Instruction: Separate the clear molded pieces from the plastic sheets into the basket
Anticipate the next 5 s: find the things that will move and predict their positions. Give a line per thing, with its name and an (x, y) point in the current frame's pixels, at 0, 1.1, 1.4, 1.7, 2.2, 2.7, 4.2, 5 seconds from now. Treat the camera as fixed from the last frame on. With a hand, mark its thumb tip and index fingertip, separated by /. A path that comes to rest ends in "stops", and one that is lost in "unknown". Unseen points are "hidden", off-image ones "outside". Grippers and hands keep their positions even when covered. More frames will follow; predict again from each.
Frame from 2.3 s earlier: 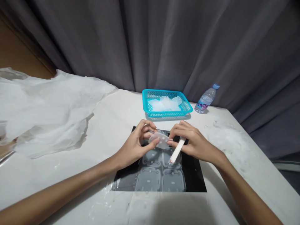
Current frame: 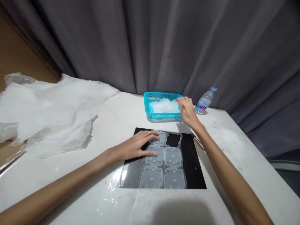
white flat hand tool: (181, 109) (173, 153) (177, 152) (173, 154) (173, 156) (180, 138) (169, 152) (174, 151)
clear molded piece: (158, 137) (158, 137) (158, 137) (158, 137) (158, 137) (155, 129) (154, 138) (159, 134)
left hand: (157, 155)/(160, 141) (157, 153)/(158, 141) (156, 153)/(158, 140) (157, 153)/(158, 139) (157, 152)/(157, 130) (156, 142)/(151, 127) (161, 142)/(160, 144) (157, 134)/(157, 138)
right hand: (180, 100)/(175, 106) (160, 148)/(158, 149) (162, 148)/(161, 150) (160, 149)/(158, 150) (160, 143)/(154, 141) (163, 134)/(159, 135) (165, 141)/(165, 144) (170, 138)/(168, 139)

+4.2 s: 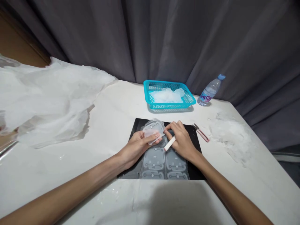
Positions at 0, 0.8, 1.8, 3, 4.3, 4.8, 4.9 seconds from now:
white flat hand tool: (170, 144) (175, 143) (200, 150) (204, 135) (187, 139) (181, 132) (182, 134)
clear molded plastic sheet: (165, 157) (166, 156) (166, 155) (167, 154) (166, 156) (169, 149) (169, 152)
clear molded piece: (154, 129) (159, 125) (163, 125) stops
clear molded piece: (171, 153) (171, 153) (171, 153) (181, 125) (170, 144) (178, 155) (174, 152)
left hand: (161, 134)/(161, 135) (157, 125)/(157, 129) (176, 154)/(179, 140) (178, 154)/(175, 125) (175, 139)/(173, 134) (173, 159)/(175, 162) (171, 151)/(170, 152)
right hand: (166, 132)/(166, 136) (171, 130)/(169, 130) (182, 148)/(180, 149) (190, 124)/(184, 124) (174, 133)/(174, 138) (181, 125)/(179, 130) (182, 125)/(180, 127)

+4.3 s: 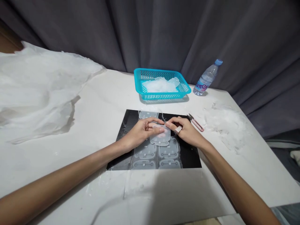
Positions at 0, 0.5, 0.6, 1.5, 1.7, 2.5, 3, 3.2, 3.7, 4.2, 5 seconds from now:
white flat hand tool: (179, 129) (173, 123) (174, 126) (188, 138) (188, 142) (186, 139) (177, 76) (176, 120) (167, 147) (166, 147) (167, 150)
clear molded plastic sheet: (157, 148) (159, 141) (161, 143) (158, 148) (158, 148) (158, 148) (158, 146) (156, 148) stops
clear molded piece: (160, 135) (167, 146) (163, 143) (161, 136) (162, 135) (163, 136) (170, 83) hidden hidden hidden hidden
left hand: (166, 130)/(164, 125) (163, 150)/(165, 153) (161, 143)/(160, 143) (161, 127)/(157, 128) (160, 128)/(157, 129) (164, 135)/(164, 136) (155, 142)/(156, 127) (152, 144)/(151, 129) (147, 148)/(149, 133) stops
right hand: (165, 124)/(165, 129) (173, 116)/(171, 121) (174, 116)/(173, 118) (169, 130)/(169, 130) (171, 131)/(169, 131) (169, 130)/(168, 131) (175, 70)/(171, 81) (163, 112)/(160, 119) (151, 145)/(148, 147) stops

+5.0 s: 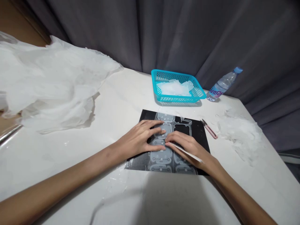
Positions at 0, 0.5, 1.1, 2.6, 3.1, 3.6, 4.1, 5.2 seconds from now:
white flat hand tool: (186, 152) (198, 110) (195, 153) (178, 137) (181, 130) (188, 159) (188, 160) (191, 153)
clear molded plastic sheet: (172, 150) (170, 144) (168, 142) (171, 151) (171, 148) (173, 154) stops
clear molded piece: (164, 130) (178, 107) (156, 138) (155, 134) (158, 140) (158, 137) (159, 141) (162, 145)
left hand: (164, 149)/(164, 134) (165, 148)/(162, 117) (164, 131)/(164, 137) (166, 134)/(160, 128) (168, 142)/(164, 140) (166, 140)/(163, 137) (168, 139)/(162, 137) (171, 134)/(174, 141)
right hand: (170, 145)/(165, 146) (183, 105)/(180, 108) (168, 149)/(159, 148) (169, 132)/(166, 131) (180, 120)/(178, 120) (174, 140)/(172, 137) (175, 140)/(175, 140) (170, 142)/(174, 146)

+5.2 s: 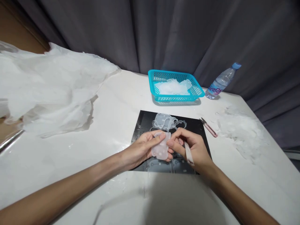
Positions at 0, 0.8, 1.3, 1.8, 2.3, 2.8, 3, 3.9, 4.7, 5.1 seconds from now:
white flat hand tool: (188, 153) (181, 146) (179, 151) (182, 146) (183, 144) (192, 77) (208, 102) (203, 153) (204, 154) (201, 158)
clear molded piece: (161, 145) (164, 140) (167, 142) (167, 141) (168, 141) (185, 85) hidden hidden hidden hidden
left hand: (167, 134)/(171, 141) (140, 114)/(177, 135) (138, 114)/(178, 132) (140, 113)/(175, 134) (144, 114)/(177, 136) (168, 162)/(177, 144) (163, 155)/(174, 140) (178, 157)/(178, 136) (179, 156)/(178, 136) (179, 153)/(177, 136)
right hand: (166, 143)/(172, 146) (172, 136)/(168, 125) (169, 138)/(162, 128) (170, 136)/(162, 130) (169, 136)/(170, 135) (188, 68)/(187, 79) (205, 89)/(188, 100) (182, 148)/(181, 149) stops

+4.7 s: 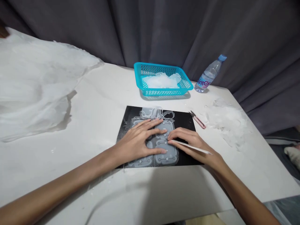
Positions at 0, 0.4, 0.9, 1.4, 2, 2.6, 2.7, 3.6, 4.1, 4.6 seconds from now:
white flat hand tool: (191, 147) (188, 151) (185, 152) (205, 108) (195, 132) (166, 136) (167, 131) (186, 139) (185, 140) (185, 140)
clear molded plastic sheet: (154, 141) (154, 141) (154, 141) (153, 140) (153, 146) (155, 135) (156, 136) (154, 145) stops
clear molded piece: (165, 129) (165, 129) (165, 129) (178, 103) (153, 137) (158, 144) (158, 143) (157, 136) stops
left hand: (167, 151)/(166, 132) (167, 148)/(166, 132) (166, 148)/(166, 129) (165, 147)/(160, 116) (160, 129)/(163, 134) (158, 152)/(164, 150) (156, 148)/(162, 147) (155, 128)/(164, 129) (151, 125)/(163, 126) (147, 120)/(163, 130)
right hand: (172, 143)/(169, 144) (170, 145)/(167, 145) (168, 145)/(162, 141) (188, 99)/(184, 101) (182, 118)/(171, 124) (166, 122)/(166, 128) (170, 119)/(169, 124) (166, 127)/(166, 128) stops

